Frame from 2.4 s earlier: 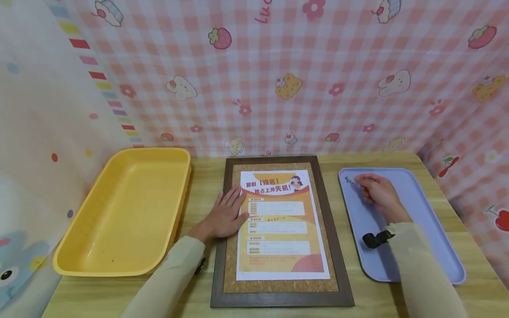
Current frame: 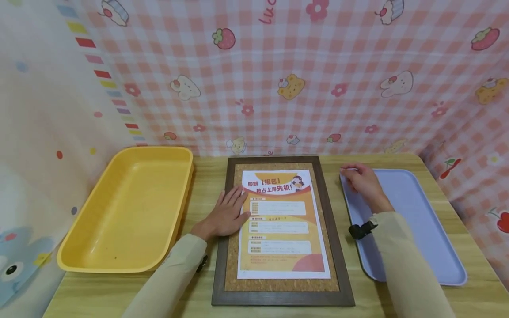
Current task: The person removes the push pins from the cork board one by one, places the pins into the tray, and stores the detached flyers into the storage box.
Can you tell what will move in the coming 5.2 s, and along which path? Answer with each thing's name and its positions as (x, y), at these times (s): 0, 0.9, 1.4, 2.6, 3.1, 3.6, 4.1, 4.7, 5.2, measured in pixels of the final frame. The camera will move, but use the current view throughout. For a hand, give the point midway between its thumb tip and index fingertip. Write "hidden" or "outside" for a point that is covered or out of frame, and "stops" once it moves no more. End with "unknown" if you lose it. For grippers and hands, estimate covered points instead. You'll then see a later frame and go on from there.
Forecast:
right hand: (335, 169) (302, 170) (302, 171) (300, 171) (299, 170) (299, 175) (299, 190) (300, 195) (302, 193)

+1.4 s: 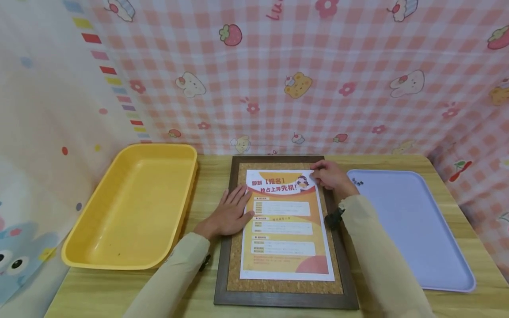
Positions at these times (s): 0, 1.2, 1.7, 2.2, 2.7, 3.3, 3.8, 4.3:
right hand: (307, 171) (305, 171) (304, 170) (304, 176) (304, 190) (304, 196) (307, 194) (308, 192)

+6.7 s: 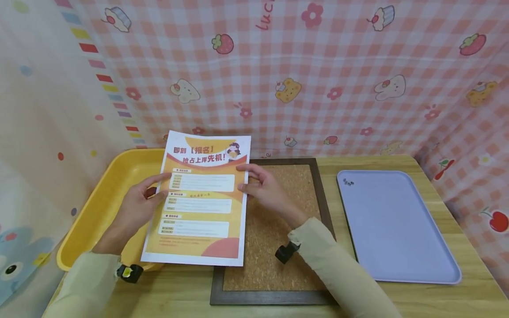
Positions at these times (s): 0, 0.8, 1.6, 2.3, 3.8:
orange and white printed flyer: (201, 196) (168, 195) (146, 202) (133, 203) (140, 210)
left hand: (173, 181) (141, 178) (121, 181) (109, 184) (118, 188)
right hand: (236, 176) (204, 176) (181, 185) (170, 192) (168, 195)

